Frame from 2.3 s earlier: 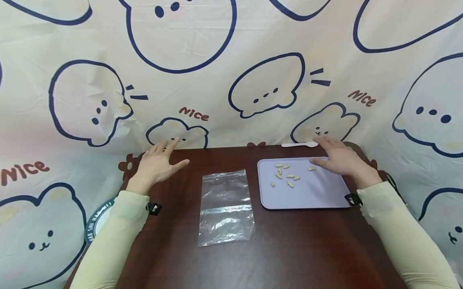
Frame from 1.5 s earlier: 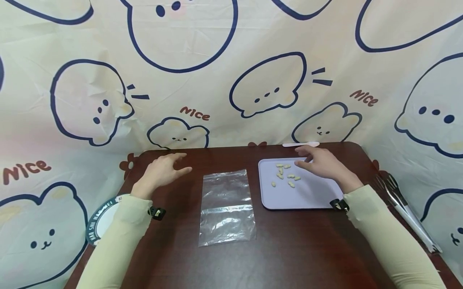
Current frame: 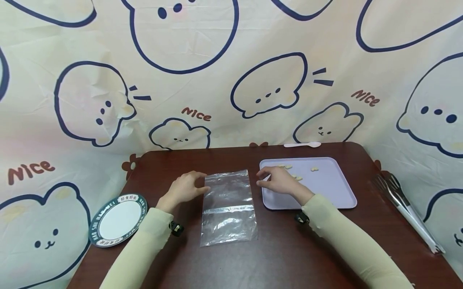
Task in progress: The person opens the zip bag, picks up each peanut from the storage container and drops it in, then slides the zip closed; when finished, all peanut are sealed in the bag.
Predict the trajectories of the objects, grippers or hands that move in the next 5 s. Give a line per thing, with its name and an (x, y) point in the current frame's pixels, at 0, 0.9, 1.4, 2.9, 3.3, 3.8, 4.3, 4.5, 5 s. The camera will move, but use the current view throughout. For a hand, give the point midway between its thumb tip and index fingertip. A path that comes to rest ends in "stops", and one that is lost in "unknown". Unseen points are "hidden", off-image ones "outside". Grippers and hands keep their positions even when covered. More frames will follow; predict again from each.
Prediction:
clear plastic zip bag: (229, 208) (229, 208) (228, 208) (222, 212) (220, 215) (220, 215) (214, 210) stops
left hand: (203, 182) (209, 193) (210, 194) (204, 190) (205, 190) (206, 188) (209, 184) (210, 182) (213, 183)
right hand: (252, 180) (244, 188) (241, 194) (248, 183) (248, 184) (248, 185) (247, 185) (245, 186) (239, 188)

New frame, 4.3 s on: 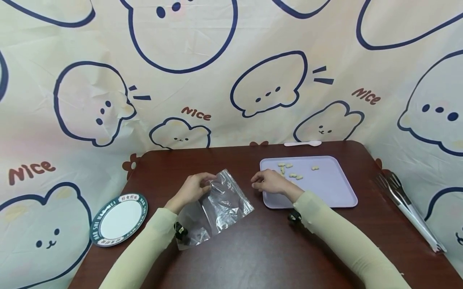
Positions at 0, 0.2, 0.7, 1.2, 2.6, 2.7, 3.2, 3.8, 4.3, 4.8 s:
clear plastic zip bag: (214, 210) (215, 208) (216, 207) (217, 208) (219, 198) (219, 199) (220, 196) (221, 192) stops
left hand: (209, 183) (210, 182) (213, 182) (215, 182) (234, 193) (235, 194) (237, 194) (236, 192) stops
right hand: (247, 184) (245, 185) (239, 187) (237, 189) (237, 183) stops

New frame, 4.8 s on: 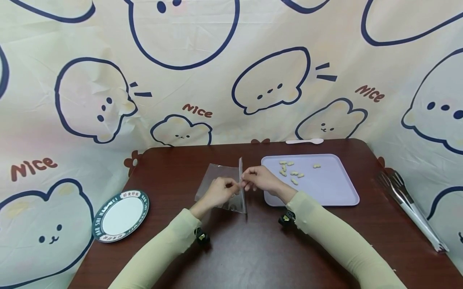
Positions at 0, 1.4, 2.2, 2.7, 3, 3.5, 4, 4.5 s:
clear plastic zip bag: (222, 189) (223, 189) (224, 190) (232, 190) (233, 190) (227, 191) stops
left hand: (235, 188) (236, 190) (234, 189) (230, 188) (228, 188) (219, 186) (217, 186) (215, 187)
right hand: (237, 178) (236, 182) (236, 183) (241, 181) (242, 182) (251, 181) (259, 179) (258, 178)

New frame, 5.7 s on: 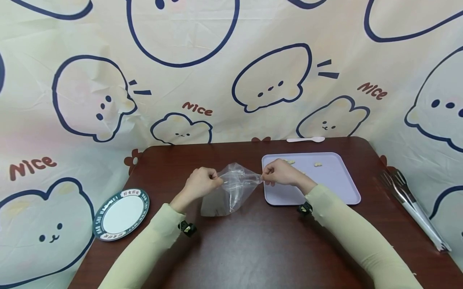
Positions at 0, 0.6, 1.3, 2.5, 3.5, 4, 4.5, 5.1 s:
left hand: (213, 183) (218, 180) (229, 178) (240, 180) (241, 176) (240, 170) stops
right hand: (258, 179) (256, 178) (250, 176) (246, 173) (246, 174) (245, 171) (244, 175) (243, 175)

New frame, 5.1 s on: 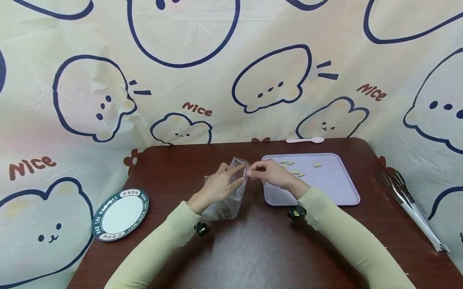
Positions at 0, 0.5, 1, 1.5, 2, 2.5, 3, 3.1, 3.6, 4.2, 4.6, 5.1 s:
right hand: (243, 175) (244, 174) (244, 170) (244, 172) (242, 183) (248, 182) (249, 182) (248, 181) (254, 176) (272, 173) (283, 176) (291, 180)

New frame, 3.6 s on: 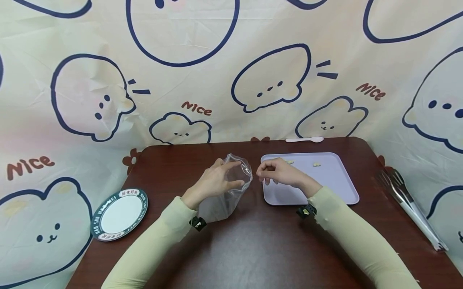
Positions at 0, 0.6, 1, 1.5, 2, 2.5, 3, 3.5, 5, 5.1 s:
peanut in shell: hidden hidden hidden (294, 181) (294, 180) (288, 178) (273, 175) (259, 173) hidden hidden
right hand: (253, 175) (271, 173) (282, 175) (290, 179) (291, 180) (285, 178) (269, 176) (255, 175) (250, 167) (251, 166)

